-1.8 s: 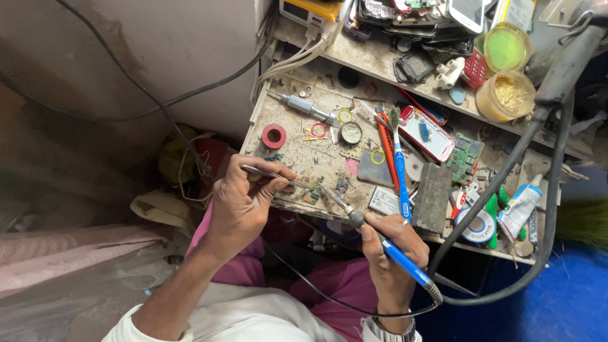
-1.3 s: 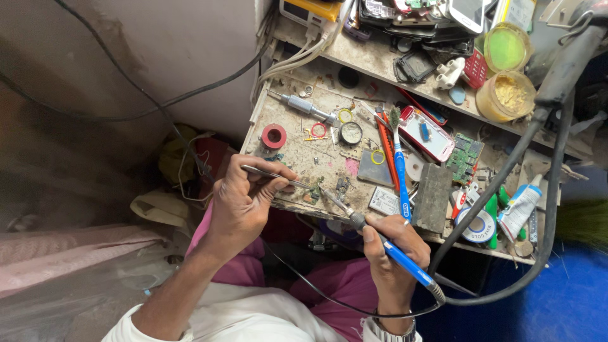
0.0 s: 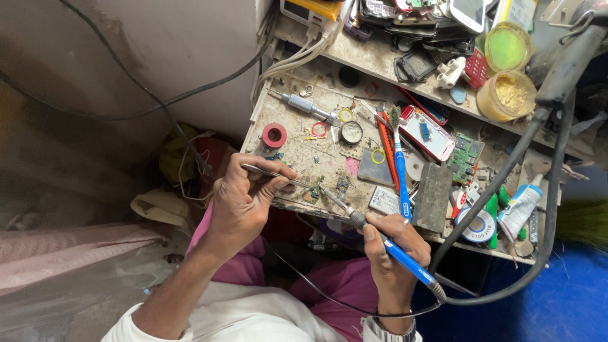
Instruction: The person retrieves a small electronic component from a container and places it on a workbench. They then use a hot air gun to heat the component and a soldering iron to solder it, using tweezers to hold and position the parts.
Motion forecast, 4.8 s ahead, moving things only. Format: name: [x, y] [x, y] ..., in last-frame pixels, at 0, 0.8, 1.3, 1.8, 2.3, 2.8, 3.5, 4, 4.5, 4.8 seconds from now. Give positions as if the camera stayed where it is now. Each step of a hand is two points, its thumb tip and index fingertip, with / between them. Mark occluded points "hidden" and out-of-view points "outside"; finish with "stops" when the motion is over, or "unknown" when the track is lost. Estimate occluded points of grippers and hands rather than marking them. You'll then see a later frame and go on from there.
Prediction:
right hand: [367, 227]/[370, 215] [368, 225]/[371, 215] [370, 225]/[372, 215] [371, 224]/[372, 213] [368, 224]/[370, 213] [366, 226]/[372, 215] [367, 230]/[374, 217] [361, 240]/[368, 225] stops

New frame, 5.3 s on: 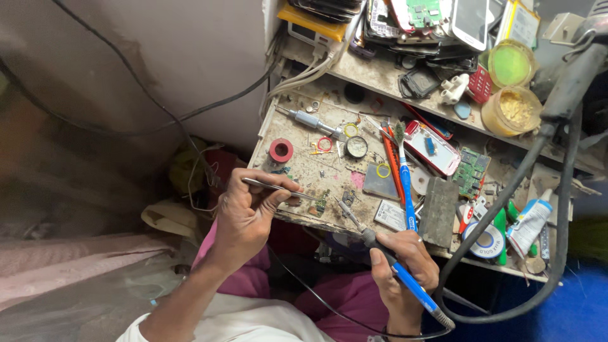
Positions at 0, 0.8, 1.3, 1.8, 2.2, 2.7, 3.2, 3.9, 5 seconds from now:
blue-handled soldering iron: [393, 265] [395, 266] [394, 265] [398, 266] [372, 304] [372, 304] [371, 292] [409, 322] [410, 308]
metal tweezers: [275, 188] [274, 187] [274, 187] [275, 185] [275, 184] [276, 184] [274, 185] [378, 148] [383, 190]
left hand: [285, 191]/[272, 181] [283, 189]/[268, 180] [284, 189]/[269, 180] [284, 186]/[269, 177] [283, 185]/[270, 174] [283, 185]/[270, 174] [284, 185]/[269, 174] [384, 175]/[373, 122] [322, 180]/[317, 178]
right hand: [375, 250]/[382, 237] [377, 250]/[384, 238] [376, 250]/[383, 237] [380, 252]/[389, 238] [353, 280]/[368, 272] [355, 277]/[369, 272] [360, 269]/[372, 259] [392, 302]/[411, 294] [395, 289]/[410, 273]

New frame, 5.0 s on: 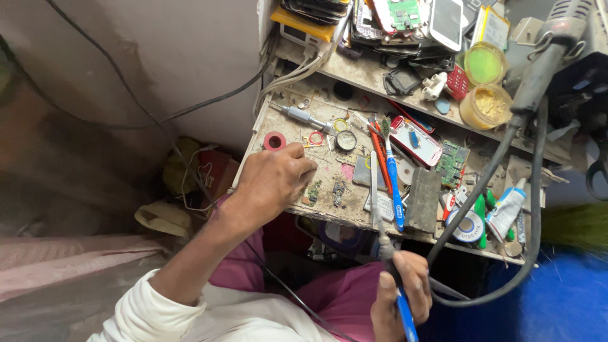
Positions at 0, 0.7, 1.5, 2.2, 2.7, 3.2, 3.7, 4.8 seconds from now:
blue-handled soldering iron: [398, 287] [372, 236] [370, 233] [375, 233] [381, 237] [385, 237] [388, 239] [424, 320]
left hand: [314, 171]/[309, 170] [311, 175]/[311, 170] [312, 177]/[311, 171] [312, 176]/[311, 171] [310, 178]/[312, 170] [309, 179]/[309, 170] [303, 178]/[306, 165] [280, 202]/[284, 189]
right hand: [384, 271]/[398, 256] [357, 223]/[366, 212] [354, 219]/[362, 210] [360, 220]/[367, 209] [367, 222]/[373, 211] [370, 222]/[376, 211] [375, 225]/[380, 215] [406, 301]/[421, 287]

